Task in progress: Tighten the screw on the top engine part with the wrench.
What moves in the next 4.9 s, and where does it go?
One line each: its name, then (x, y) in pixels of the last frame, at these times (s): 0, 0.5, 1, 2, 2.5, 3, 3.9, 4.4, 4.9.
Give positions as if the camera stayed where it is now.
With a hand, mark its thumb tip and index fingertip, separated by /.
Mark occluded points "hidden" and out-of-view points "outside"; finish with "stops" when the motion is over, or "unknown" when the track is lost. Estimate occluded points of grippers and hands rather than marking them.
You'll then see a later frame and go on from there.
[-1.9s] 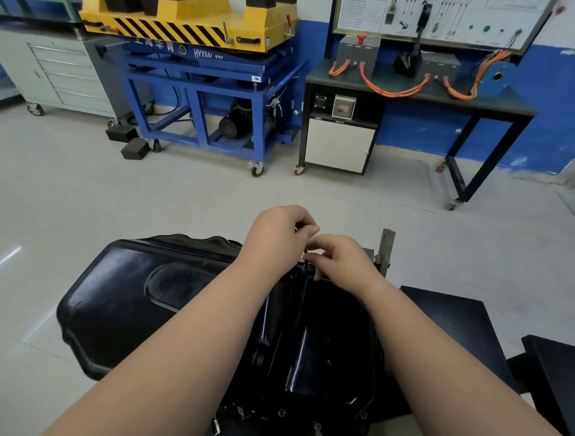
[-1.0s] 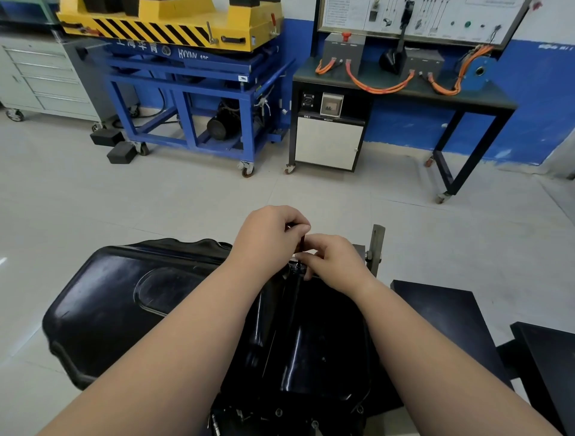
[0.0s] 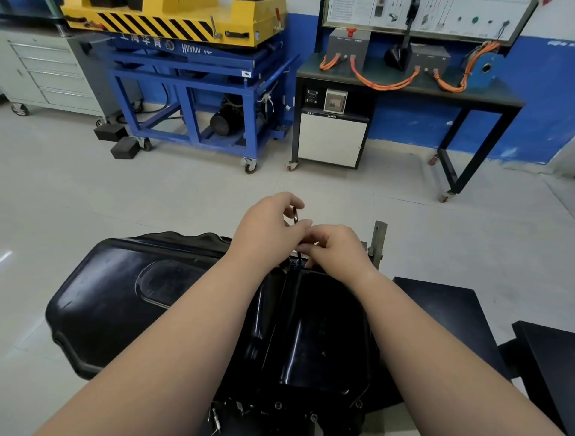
black L-shaped hex key: (297, 227) (301, 240) (303, 234) (297, 232) (302, 237) (298, 237) (305, 235) (298, 233) (306, 225)
left hand: (310, 219)/(305, 208) (311, 225)/(312, 232) (311, 211)/(298, 203) (301, 215)/(307, 221) (310, 212)/(298, 201) (304, 222)/(307, 226) (312, 216)/(300, 200) (305, 225)/(308, 231) (305, 223)/(307, 224)
right hand: (296, 246)/(291, 245) (293, 249)/(295, 243) (288, 247)/(307, 249) (285, 249)/(300, 248) (291, 248)/(297, 247) (296, 247)/(289, 248) (295, 249)/(297, 248) (296, 248)/(293, 249) (289, 249)/(294, 244)

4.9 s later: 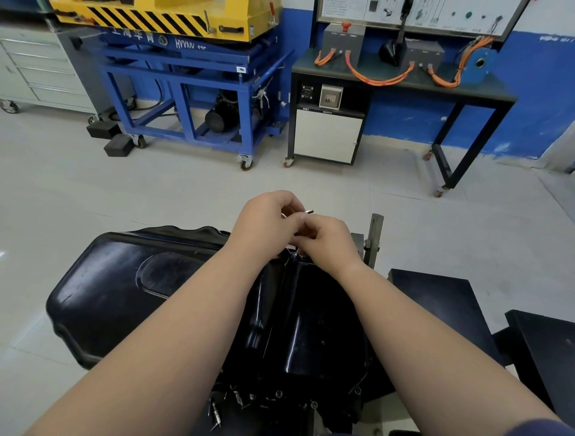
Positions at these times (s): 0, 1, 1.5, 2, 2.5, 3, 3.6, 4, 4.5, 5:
black L-shaped hex key: (304, 218) (363, 224) (350, 230) (341, 232) (346, 233) (337, 238) (345, 235) (340, 237) (339, 240) (340, 234)
left hand: (303, 215)/(305, 216) (316, 216)/(318, 222) (311, 220)/(313, 230) (319, 215)/(320, 220) (351, 214)/(350, 223) (358, 222)/(355, 220) (362, 223)/(352, 202) (358, 222)/(356, 227) (365, 220)/(353, 192) (349, 218)/(357, 212)
right hand: (287, 241)/(292, 237) (352, 231)/(349, 227) (342, 236)/(338, 236) (328, 241)/(335, 247) (327, 242)/(336, 240) (323, 239)/(328, 237) (333, 243)/(334, 239) (325, 242)/(333, 237) (330, 247)/(334, 249) (330, 246)/(327, 237)

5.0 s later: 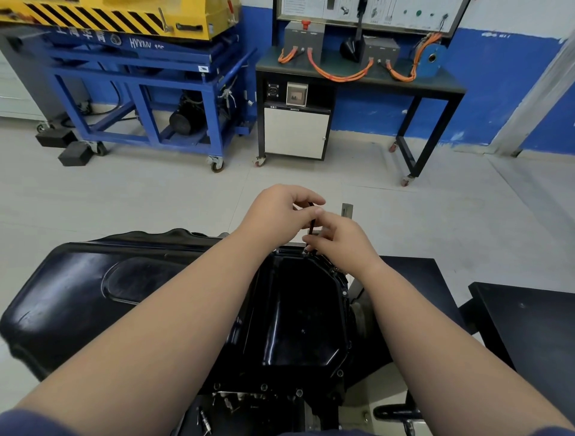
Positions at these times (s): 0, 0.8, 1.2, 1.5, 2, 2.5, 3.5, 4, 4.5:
left hand: (319, 208)/(326, 202) (320, 206)/(323, 201) (331, 212)/(327, 209) (318, 209)/(326, 212) (324, 206)/(329, 206) (329, 207)/(327, 192) (318, 212)/(322, 217) (324, 213)/(326, 209) (327, 210)/(322, 195)
right hand: (304, 237)/(299, 229) (303, 237)/(296, 232) (295, 239)/(308, 236) (297, 238)/(301, 232) (299, 234)/(312, 237) (302, 235)/(311, 239) (297, 236)/(301, 231) (299, 235)/(309, 233) (300, 234)/(301, 235)

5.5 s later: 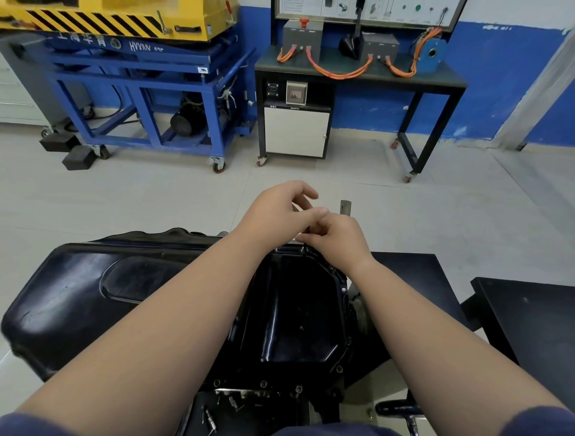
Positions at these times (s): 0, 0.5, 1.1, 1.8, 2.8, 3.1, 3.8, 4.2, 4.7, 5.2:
black L-shaped hex key: (308, 227) (312, 223) (312, 225) (307, 229) (362, 214) (369, 233) (350, 239) (343, 245) (348, 241) (342, 239)
left hand: (324, 207)/(320, 200) (321, 202)/(317, 194) (313, 209)/(319, 211) (319, 214)/(316, 215) (324, 199)/(327, 195) (320, 210)/(323, 213) (326, 220)/(329, 222) (356, 234)/(357, 233) (347, 231)/(354, 227) (354, 235)/(360, 234)
right hand: (296, 235)/(306, 238) (305, 235)/(300, 236) (309, 234)/(299, 229) (298, 232)/(303, 230) (345, 219)/(344, 216) (352, 245)/(347, 242) (338, 250)/(334, 248) (329, 252)/(342, 255) (339, 255)/(329, 248) (324, 254)/(339, 253)

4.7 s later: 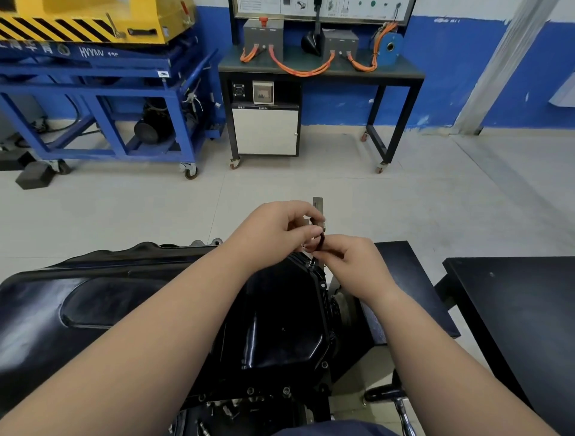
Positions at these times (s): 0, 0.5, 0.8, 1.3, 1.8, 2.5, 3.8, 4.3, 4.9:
left hand: (318, 229)/(324, 223) (325, 231)/(331, 230) (322, 231)/(329, 220) (319, 233)/(325, 240) (331, 237)/(329, 224) (327, 241)/(330, 233) (327, 239)/(331, 236) (325, 232)/(333, 210) (320, 234)/(329, 233)
right hand: (313, 253)/(303, 247) (299, 253)/(314, 250) (311, 253)/(305, 260) (302, 251)/(302, 244) (304, 254)/(320, 255) (304, 250)/(317, 250) (301, 252)/(305, 247) (304, 247)/(306, 254) (312, 255)/(305, 251)

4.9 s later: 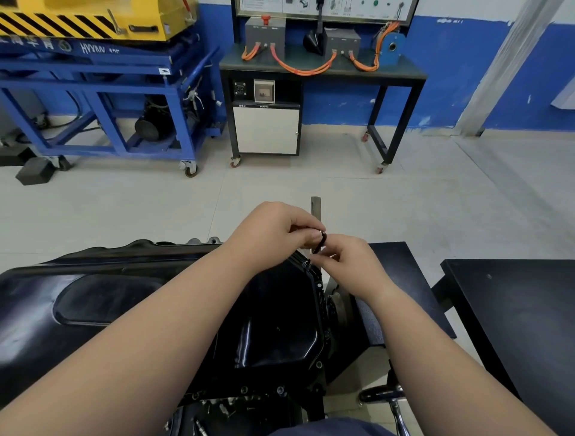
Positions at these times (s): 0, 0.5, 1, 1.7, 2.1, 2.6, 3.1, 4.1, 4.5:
black L-shaped hex key: (321, 241) (313, 241) (322, 234) (310, 241) (308, 241) (309, 233) (313, 245) (309, 242) (314, 244)
left hand: (316, 233)/(326, 231) (321, 220)/(317, 208) (330, 237)/(328, 230) (323, 237)/(326, 236) (318, 236)/(319, 237) (324, 237)/(325, 233) (322, 228)/(322, 208) (317, 233)/(322, 234) (322, 231)/(323, 219)
right hand: (308, 254)/(301, 250) (301, 253)/(311, 253) (291, 252)/(301, 253) (298, 256)/(303, 254) (309, 251)/(300, 255) (300, 246)/(311, 243) (299, 254)/(305, 251) (298, 252)/(298, 242) (299, 251)/(305, 250)

